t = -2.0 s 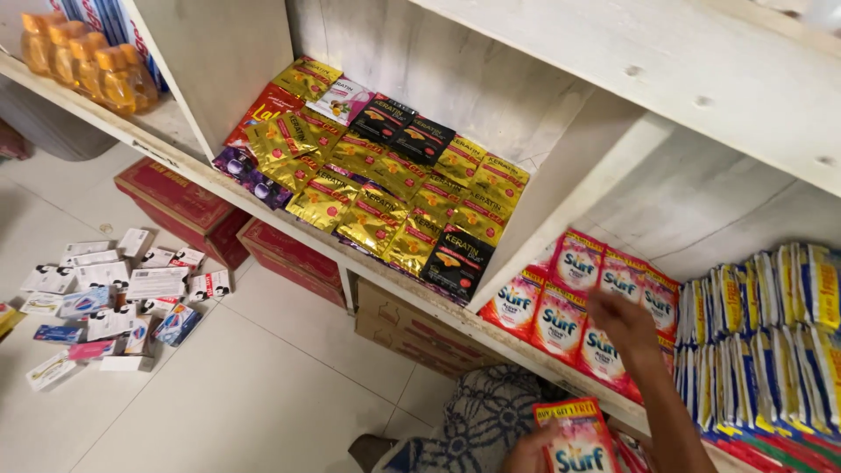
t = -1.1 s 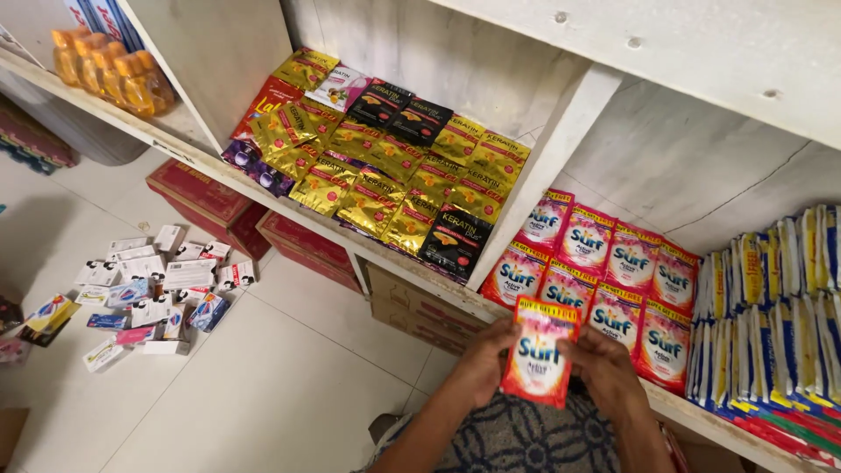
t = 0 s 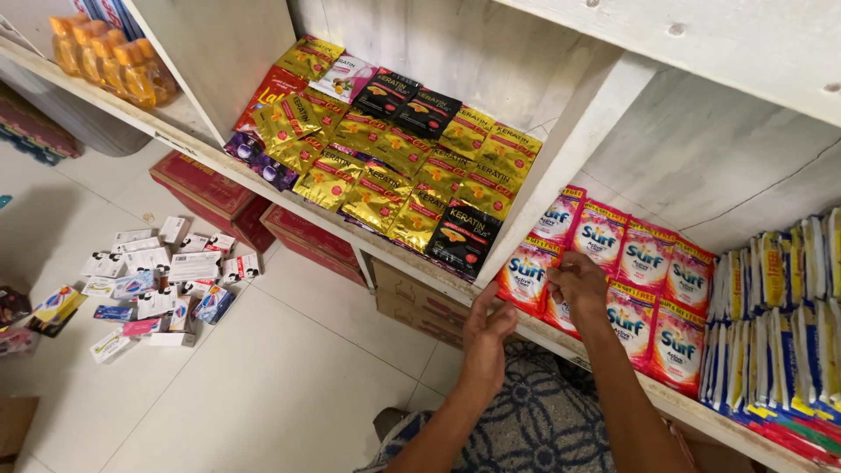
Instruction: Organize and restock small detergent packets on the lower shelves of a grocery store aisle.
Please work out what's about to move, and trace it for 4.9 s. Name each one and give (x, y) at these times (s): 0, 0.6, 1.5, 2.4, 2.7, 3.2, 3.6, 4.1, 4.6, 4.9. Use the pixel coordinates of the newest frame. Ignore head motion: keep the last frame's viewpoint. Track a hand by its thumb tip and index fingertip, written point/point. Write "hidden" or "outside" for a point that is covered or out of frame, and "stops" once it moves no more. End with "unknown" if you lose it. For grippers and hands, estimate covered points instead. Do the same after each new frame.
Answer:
orange Surf detergent sachet: (526, 276) (519, 248) stops
left hand: (512, 312)/(500, 285) (520, 316)/(496, 287) (533, 326)/(510, 294) outside outside outside outside outside outside outside
right hand: (549, 269)/(555, 259) (549, 273)/(559, 256) (565, 308)/(571, 297) outside outside outside outside outside outside outside

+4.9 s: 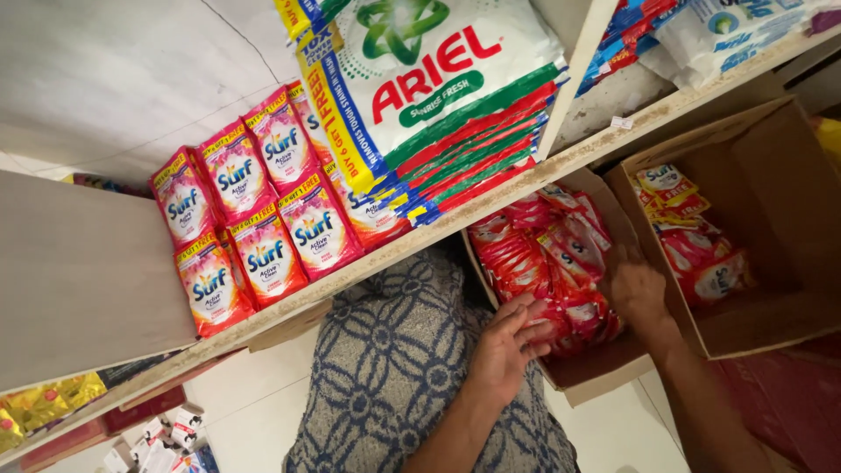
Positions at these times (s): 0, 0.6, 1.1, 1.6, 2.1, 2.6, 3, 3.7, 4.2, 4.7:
orange Surf detergent sachet: hidden (516, 328) (524, 332) (525, 329) (511, 342) (485, 355) (442, 397) (261, 454) (295, 448) (298, 444)
pink Surf detergent sachet: hidden hidden hidden hidden hidden (466, 429) outside outside outside outside
left hand: (520, 311)/(531, 296) (509, 307)/(525, 298) (505, 309)/(518, 298) (504, 305)/(520, 296) (506, 318)/(512, 307) (497, 354)/(506, 315) (457, 400)/(464, 350) (251, 463)/(277, 426) (251, 433)/(282, 401) (255, 430)/(284, 399)
right hand: (607, 273)/(619, 255) (559, 338)/(553, 321) (596, 268)/(608, 273) (588, 261)/(596, 262) (593, 331)/(595, 333) (566, 380)/(573, 359) (502, 393)/(514, 357) (371, 431)/(372, 381) (283, 389)/(293, 353) (241, 328)/(247, 280)

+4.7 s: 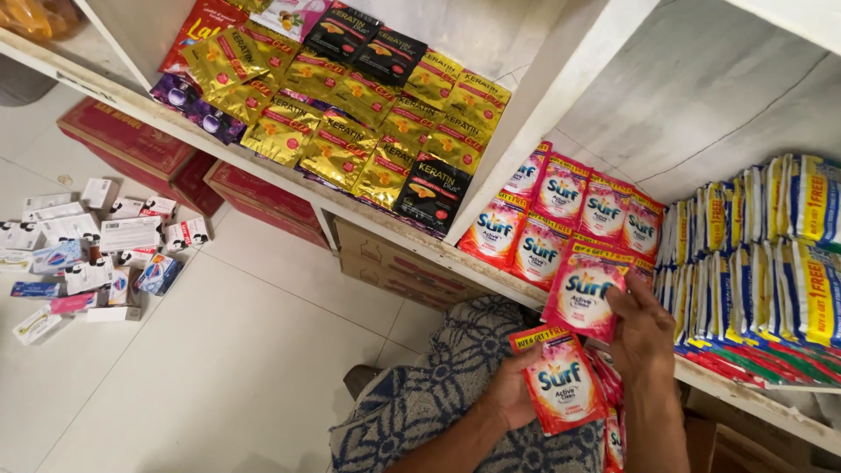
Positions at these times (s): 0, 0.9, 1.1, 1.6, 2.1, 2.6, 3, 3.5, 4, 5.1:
orange Surf detergent sachet: (560, 378) (566, 380) (566, 380) (565, 377) (562, 371) (589, 324) (595, 229) (586, 198) (578, 199) (570, 193)
pink Surf detergent sachet: (587, 289) (558, 249) (552, 250) (550, 259) stops
left hand: (537, 341)/(569, 345) (549, 343)/(578, 350) (550, 344)/(577, 350) (547, 341)/(577, 348) (540, 338)/(573, 343) (534, 339)/(567, 341) (535, 347)/(571, 350) (539, 360)/(576, 356) (536, 364)/(573, 357) (538, 354)/(573, 355)
right hand: (614, 292)/(625, 271) (582, 249)/(588, 232) (572, 249)/(578, 231) (571, 258)/(584, 243) (590, 361)/(589, 347) (608, 330)/(608, 322) (619, 228)/(623, 223) (610, 194)/(617, 188) (599, 199)/(611, 187) (565, 218)/(566, 201)

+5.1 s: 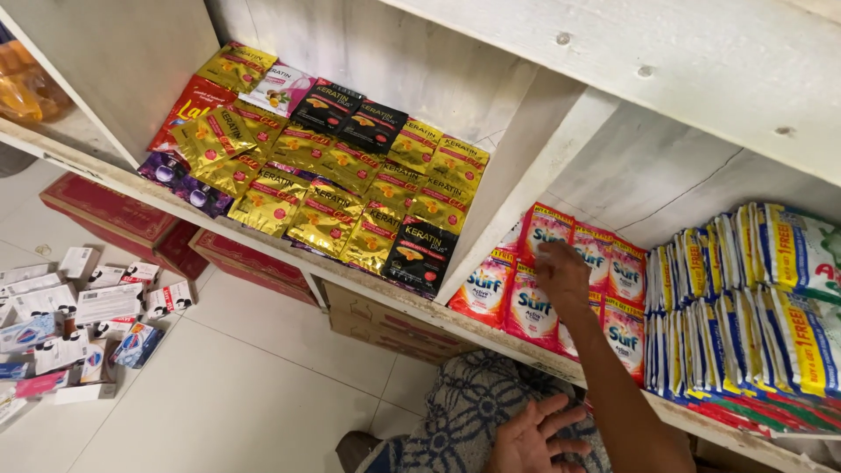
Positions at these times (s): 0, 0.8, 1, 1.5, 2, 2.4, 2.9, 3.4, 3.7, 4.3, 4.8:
left hand: (527, 402)/(562, 401) (528, 400)/(570, 404) (528, 401)/(571, 406) (537, 401)/(578, 403) (571, 413)/(616, 425) outside outside outside outside outside outside
right hand: (542, 263)/(542, 246) (530, 338)/(550, 312) (535, 338)/(552, 326) (645, 407)/(649, 399) outside outside outside outside outside outside outside

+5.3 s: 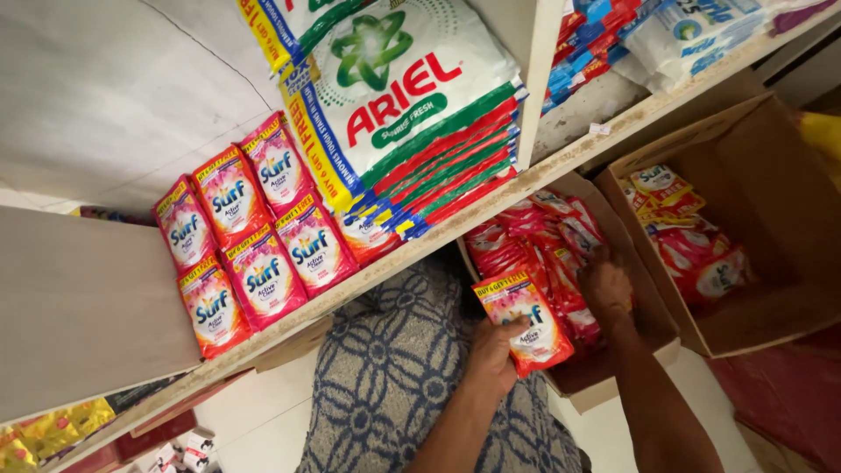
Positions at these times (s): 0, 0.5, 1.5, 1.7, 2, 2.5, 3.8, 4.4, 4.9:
orange Surf detergent sachet: (524, 323) (527, 322) (513, 324) (509, 322) (503, 327) (478, 332) (314, 364) (307, 359) (308, 355)
pink Surf detergent sachet: hidden hidden (521, 351) (509, 360) (485, 384) (420, 419) (239, 455) (81, 362) (188, 298)
left hand: (528, 320)/(525, 302) (528, 317)/(529, 304) (526, 324)/(523, 297) (525, 325)/(526, 303) (510, 327)/(511, 302) (479, 334)/(487, 305) (288, 375)/(298, 347) (280, 373)/(290, 341) (285, 368)/(294, 339)
right hand: (583, 267)/(593, 254) (593, 270)/(602, 269) (564, 317)/(567, 299) (555, 319)/(558, 310) (558, 322)/(555, 318) (565, 332)/(553, 308) (412, 306)/(412, 282) (262, 220)/(258, 205) (304, 206)/(300, 175)

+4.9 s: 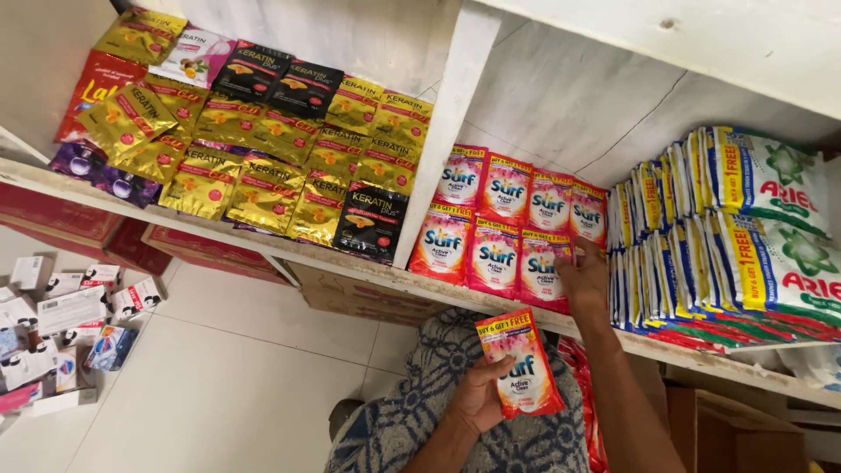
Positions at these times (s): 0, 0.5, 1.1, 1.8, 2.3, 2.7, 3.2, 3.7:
orange Surf detergent sachet: (519, 364) (522, 364) (516, 360) (528, 360) (575, 235) (566, 210) (559, 206) (557, 195)
left hand: (510, 360)/(520, 344) (508, 356)/(522, 343) (487, 337)/(520, 336) (490, 339)/(529, 338) (483, 343)/(530, 333) (491, 351)/(536, 341) stops
right hand: (557, 260)/(570, 240) (537, 269)/(548, 241) (560, 346)/(562, 332) (549, 359)/(542, 335) (595, 243)/(598, 220) (581, 211)/(585, 194) (573, 206)/(575, 191) (551, 213)/(556, 189)

